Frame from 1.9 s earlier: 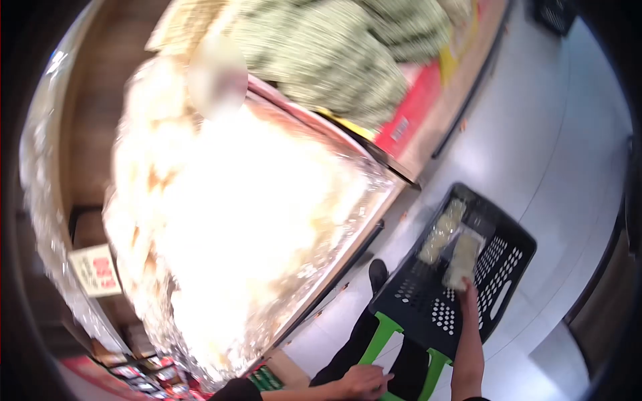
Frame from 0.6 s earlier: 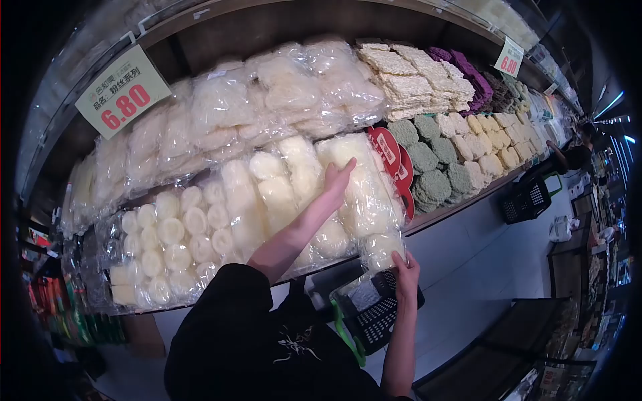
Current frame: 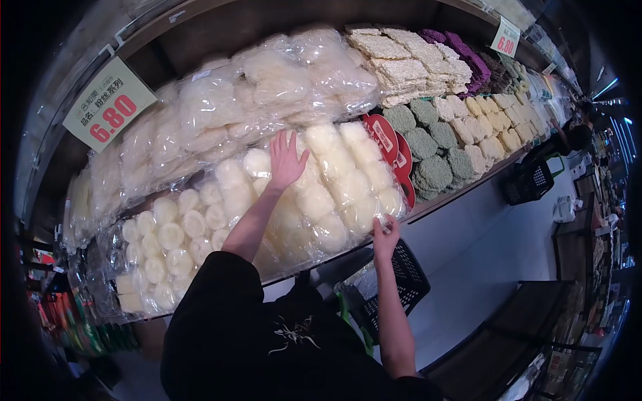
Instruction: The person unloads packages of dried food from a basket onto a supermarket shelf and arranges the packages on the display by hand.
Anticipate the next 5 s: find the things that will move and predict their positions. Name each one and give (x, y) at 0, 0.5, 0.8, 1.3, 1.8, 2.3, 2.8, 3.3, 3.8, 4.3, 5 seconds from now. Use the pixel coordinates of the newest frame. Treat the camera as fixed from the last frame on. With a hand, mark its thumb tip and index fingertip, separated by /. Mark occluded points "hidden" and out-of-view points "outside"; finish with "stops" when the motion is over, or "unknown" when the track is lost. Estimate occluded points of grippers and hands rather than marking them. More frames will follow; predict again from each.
black shopping basket with green handle: (386, 291) (386, 291) (386, 291) (386, 291) (395, 287) (386, 282) (387, 280) (402, 280) (394, 287) stops
clear pack of square pale noodle bundles: (359, 276) (359, 276) (359, 276) (359, 276) (359, 276) (359, 276) (363, 266) (384, 287) (413, 318) (420, 233) (377, 165)
left hand: (308, 150)/(295, 130) (325, 153)/(317, 128) (354, 185)/(353, 159) (378, 204)/(381, 186) (372, 332)/(378, 326) (353, 326)/(355, 323) (354, 328)/(358, 320) (374, 325)/(378, 324) (396, 300)/(386, 301) (414, 188)/(413, 187) (376, 145)/(361, 124)
right hand: (375, 219)/(385, 215) (381, 235)/(390, 230) (370, 321)/(373, 317) (375, 334)/(376, 332) (369, 315)/(369, 314) (351, 287)/(354, 289) (349, 280)/(348, 285) (384, 297)/(382, 296) (425, 328)/(423, 327) (448, 293)/(450, 299) (408, 202)/(417, 202)

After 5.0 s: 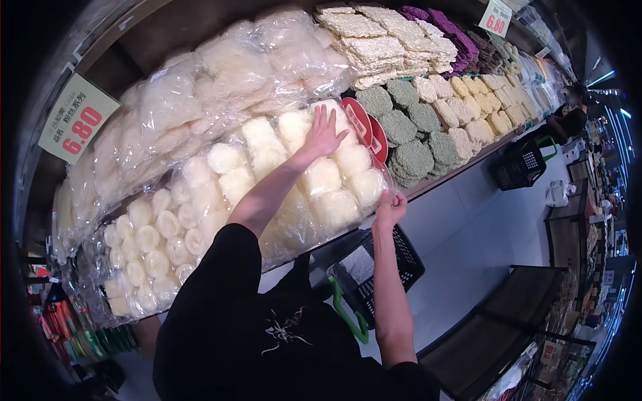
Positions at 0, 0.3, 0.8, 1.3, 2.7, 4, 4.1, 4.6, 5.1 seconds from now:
black shopping basket with green handle: (376, 276) (376, 276) (376, 276) (378, 281) (284, 316) (230, 323) stops
clear pack of round cream noodle nests: (133, 261) (133, 261) (133, 261) (133, 261) (133, 261) (155, 251) (164, 247) (190, 231) (186, 229)
left hand: (347, 131)/(331, 109) (345, 135)/(331, 114) (350, 156)/(346, 134) (323, 308)/(327, 300) (165, 336)/(164, 326) (132, 196)/(132, 199) (141, 187)/(141, 191) (167, 183)/(164, 176) (164, 204)/(152, 187)
right hand: (384, 192)/(394, 191) (379, 191)/(389, 187) (367, 288)/(371, 282) (342, 311)/(343, 309) (284, 345)/(291, 348) (176, 300)/(181, 312) (192, 296)/(191, 307) (219, 280)/(214, 285) (220, 282)/(219, 283)

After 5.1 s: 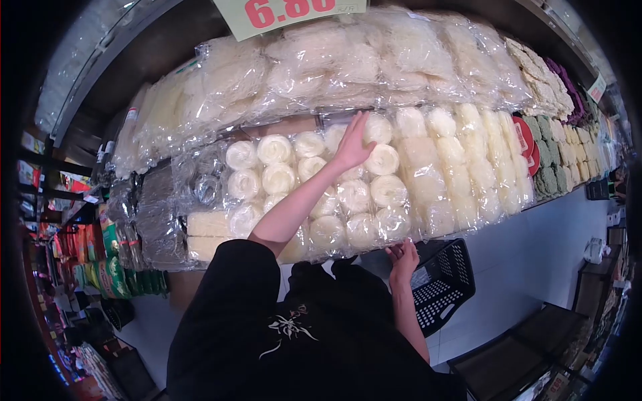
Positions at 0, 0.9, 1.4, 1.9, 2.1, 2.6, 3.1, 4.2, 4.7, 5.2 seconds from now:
clear pack of round cream noodle nests: (279, 192) (282, 199) (349, 186) (351, 181) stops
clear pack of round white noodle nests: (244, 198) (244, 198) (244, 198) (244, 198) (244, 198) (246, 201) (251, 200) (301, 198) (309, 187) (315, 188)
left hand: (369, 139)/(358, 116) (280, 134)/(273, 135) (338, 120)/(332, 122) (335, 124)/(329, 120) (293, 168)/(289, 155) (268, 245)/(229, 228) (273, 250)/(240, 223) (314, 237)/(284, 211) (319, 219)/(290, 192) (321, 163)/(299, 139)
right hand: (408, 241)/(403, 241) (308, 251)/(310, 264) (379, 241)/(372, 251) (381, 239)/(376, 247) (383, 249)/(384, 250) (256, 211)/(265, 189) (248, 185)/(256, 179) (377, 250)/(381, 234) (434, 289)/(439, 283) (409, 319)/(413, 318)

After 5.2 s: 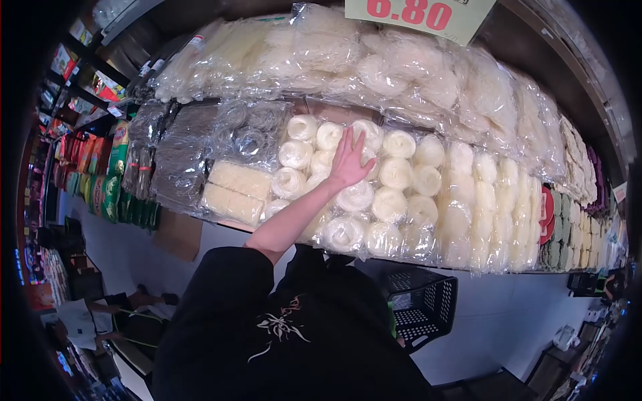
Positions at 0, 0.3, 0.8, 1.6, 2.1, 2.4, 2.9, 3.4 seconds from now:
black shopping basket with green handle: (419, 306) (420, 309) (398, 306) (353, 317) (385, 353) (397, 383) outside (439, 397)
left hand: (375, 161)/(362, 131) (375, 161)/(364, 131) (341, 257)/(369, 227) (343, 252)/(369, 227) (317, 281)/(327, 281) (355, 319)/(363, 319) (382, 363)/(389, 362) (417, 357)/(420, 357)
right hand: (390, 335)/(393, 335) (389, 333)/(392, 334) (372, 333)/(378, 334) (331, 315)/(332, 321) (354, 321)/(354, 325) (371, 328)/(370, 330) (376, 333)/(375, 335) (409, 339)/(405, 341)

